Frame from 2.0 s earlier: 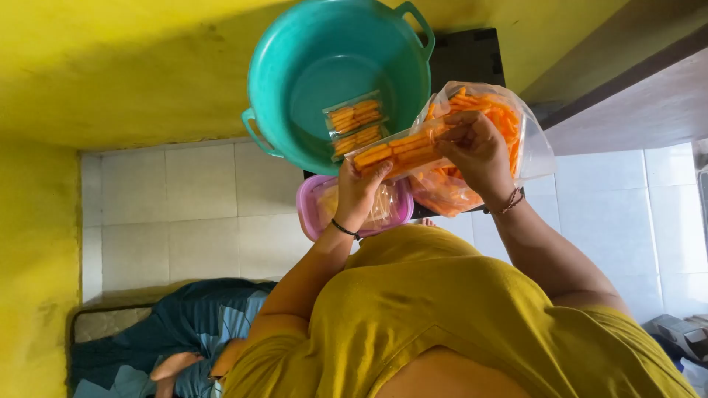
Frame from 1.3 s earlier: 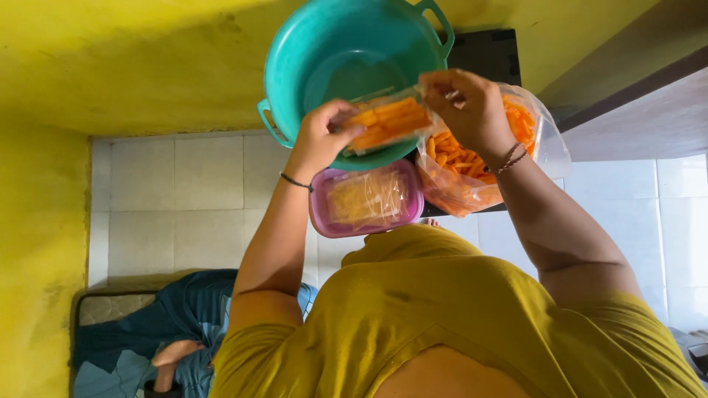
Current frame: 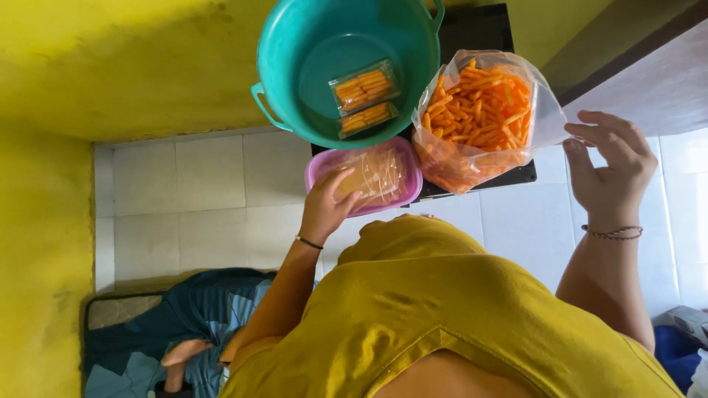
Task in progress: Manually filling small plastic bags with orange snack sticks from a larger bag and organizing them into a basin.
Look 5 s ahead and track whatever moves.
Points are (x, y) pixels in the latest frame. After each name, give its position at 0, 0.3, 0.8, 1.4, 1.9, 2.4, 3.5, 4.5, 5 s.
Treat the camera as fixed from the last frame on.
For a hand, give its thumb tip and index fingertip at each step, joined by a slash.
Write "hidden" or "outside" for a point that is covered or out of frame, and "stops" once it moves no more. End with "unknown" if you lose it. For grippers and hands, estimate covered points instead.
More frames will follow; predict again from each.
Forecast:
small clear plastic bag: hidden hidden (375, 176) (359, 177) (396, 178) (410, 169) (402, 125) (358, 146) (367, 135)
left hand: (358, 192)/(353, 168) (366, 187)/(370, 172) (359, 178)/(355, 183) (331, 178)/(331, 177) (407, 149)/(406, 150) (413, 148)/(430, 145) (437, 144)/(471, 115) (322, 143)/(331, 117) (330, 135)/(338, 109)
right hand: (571, 134)/(570, 128) (565, 123)/(564, 117) (575, 123)/(572, 121) (507, 148)/(507, 141) (428, 154)/(422, 139) (437, 158)/(438, 162) (434, 155)/(459, 158) (463, 109)/(453, 98) (481, 108)/(471, 96)

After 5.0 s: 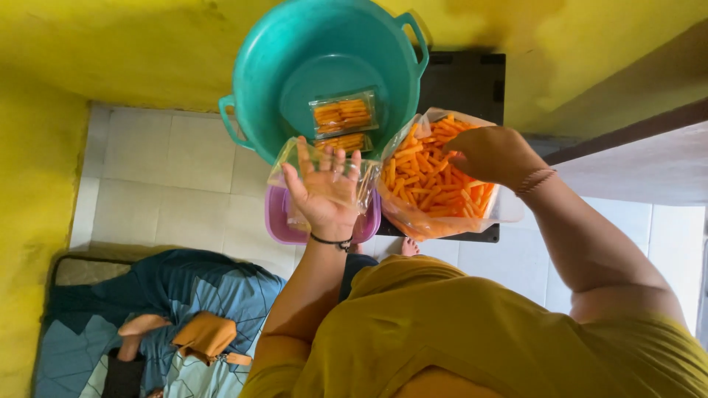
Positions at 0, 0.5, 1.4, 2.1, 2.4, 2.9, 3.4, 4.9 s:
small clear plastic bag: (324, 172) (392, 157) (399, 151) (420, 156) (351, 122) (340, 127) (355, 132) (398, 160)
orange snack stick: hidden (427, 156) (377, 164) (357, 152) (348, 147) (336, 151) (351, 155) hidden
orange snack stick: hidden hidden hidden hidden hidden hidden (451, 136) (411, 172)
left hand: (282, 169)/(300, 140) (348, 145)/(379, 134) (407, 164)/(406, 151) (398, 159)/(394, 153) (340, 140)/(338, 138) (326, 146)/(325, 147) (342, 149)/(338, 149) (381, 174)/(376, 166)
right hand: (453, 161)/(447, 145) (448, 170)/(451, 164) (401, 173)/(397, 171) (429, 182)/(410, 174) (486, 107)/(478, 103) (452, 134)/(455, 132) (468, 127)/(481, 122) (466, 179)/(447, 162)

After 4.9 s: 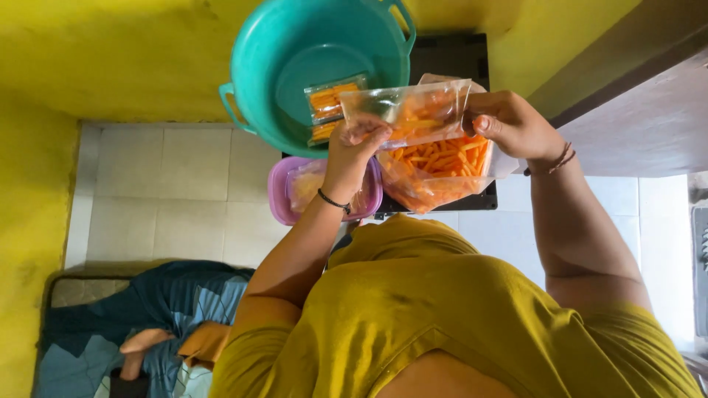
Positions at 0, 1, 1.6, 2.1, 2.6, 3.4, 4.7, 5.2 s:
small clear plastic bag: (405, 114) (407, 110) (419, 106) (416, 100) (398, 104) (344, 112) (407, 129) (410, 124)
orange snack stick: hidden hidden hidden hidden hidden hidden (441, 135) (426, 129)
left hand: (390, 128)/(384, 123) (396, 130)/(398, 122) (406, 126)/(406, 119) (394, 112)/(403, 113) (382, 117)/(386, 121) (326, 124)/(336, 126) (405, 133)/(403, 123) (404, 136)/(402, 128)
right hand: (473, 120)/(451, 114) (436, 116)/(436, 114) (469, 116)/(439, 109) (447, 118)/(429, 114) (428, 129)/(396, 85) (428, 111)/(430, 85) (468, 122)/(480, 146) (448, 130)/(454, 127)

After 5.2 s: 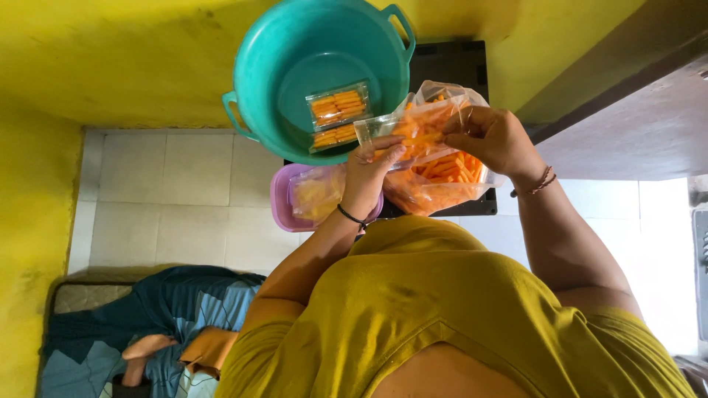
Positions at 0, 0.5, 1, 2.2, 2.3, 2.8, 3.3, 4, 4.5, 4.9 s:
small clear plastic bag: (409, 134) (411, 138) (411, 138) (409, 138) (410, 137) (409, 140) (408, 139) (372, 135) (374, 129) (382, 129)
left hand: (403, 146)/(401, 138) (404, 149)/(402, 140) (397, 150)/(396, 142) (395, 147)/(394, 141) (397, 148)/(395, 141) (389, 147)/(392, 142) (392, 147)/(392, 146) (355, 140)/(357, 139) (356, 135)/(358, 135) (368, 135)/(369, 133)
right hand: (447, 140)/(453, 136) (446, 142)/(451, 139) (467, 137)/(455, 129) (469, 125)/(449, 135) (471, 125)/(454, 139) (456, 141)/(450, 154) (437, 152)/(412, 147) (454, 136)/(452, 120) (459, 145)/(463, 130) (471, 100)/(476, 90)

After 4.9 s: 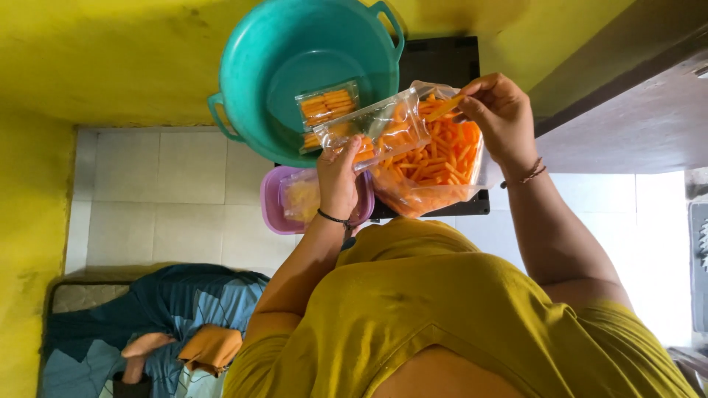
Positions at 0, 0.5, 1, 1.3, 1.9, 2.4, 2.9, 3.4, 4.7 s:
small clear plastic bag: (371, 132) (394, 137) (399, 140) (382, 153) (360, 163) (362, 167) (343, 180) (332, 146) (365, 158)
orange snack stick: (444, 108) (426, 131) (412, 142) (381, 155) (346, 164) (342, 166) hidden hidden hidden
left hand: (357, 137)/(358, 135) (380, 142)/(378, 140) (387, 151)/(384, 138) (372, 165)/(369, 150) (355, 169)/(358, 157) (353, 171)/(357, 156) (330, 173)/(334, 170) (307, 148)/(310, 149) (356, 162)/(350, 151)
right hand: (460, 102)/(464, 91) (446, 125)/(447, 125) (432, 141)/(439, 148) (399, 156)/(416, 165) (382, 178)/(356, 157) (380, 187)/(365, 172) (362, 195)/(352, 183) (456, 124)/(456, 123) (416, 161)/(418, 155)

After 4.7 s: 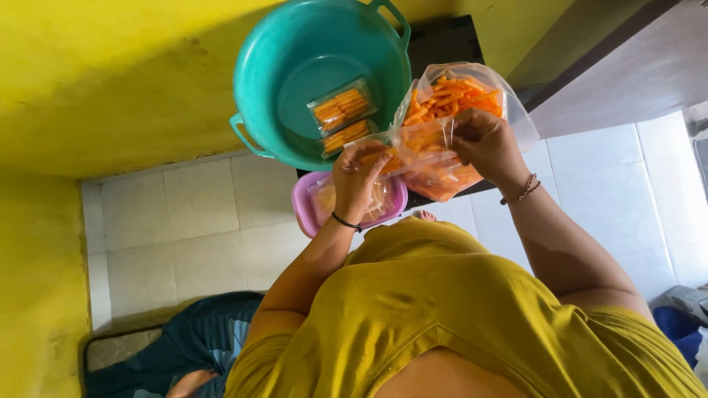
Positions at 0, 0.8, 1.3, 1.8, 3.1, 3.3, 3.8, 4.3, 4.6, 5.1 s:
small clear plastic bag: (398, 147) (388, 161) (384, 164) (396, 166) (370, 137) (379, 135) (395, 143) (393, 151) (391, 153) (396, 151)
orange snack stick: (427, 128) (402, 154) (385, 158) (378, 166) hidden hidden hidden hidden hidden hidden
orange snack stick: hidden hidden hidden hidden (447, 95) (441, 112) (421, 131) (408, 142) (400, 144) (393, 147)
left hand: (391, 152)/(381, 143) (385, 165)/(378, 152) (384, 169)/(377, 155) (395, 170)/(390, 154) (365, 138)/(361, 134) (374, 136)/(372, 133) (393, 145)/(388, 138) (397, 153)/(391, 146) (393, 152)/(386, 145) (401, 155)/(394, 150)
right hand: (449, 139)/(451, 133) (421, 150)/(436, 149) (423, 159)/(418, 170) (439, 151)/(400, 164) (462, 92)/(466, 85) (460, 103)/(464, 97) (435, 128)/(441, 117) (424, 137)/(438, 135) (425, 143)/(428, 140) (464, 138)/(430, 134)

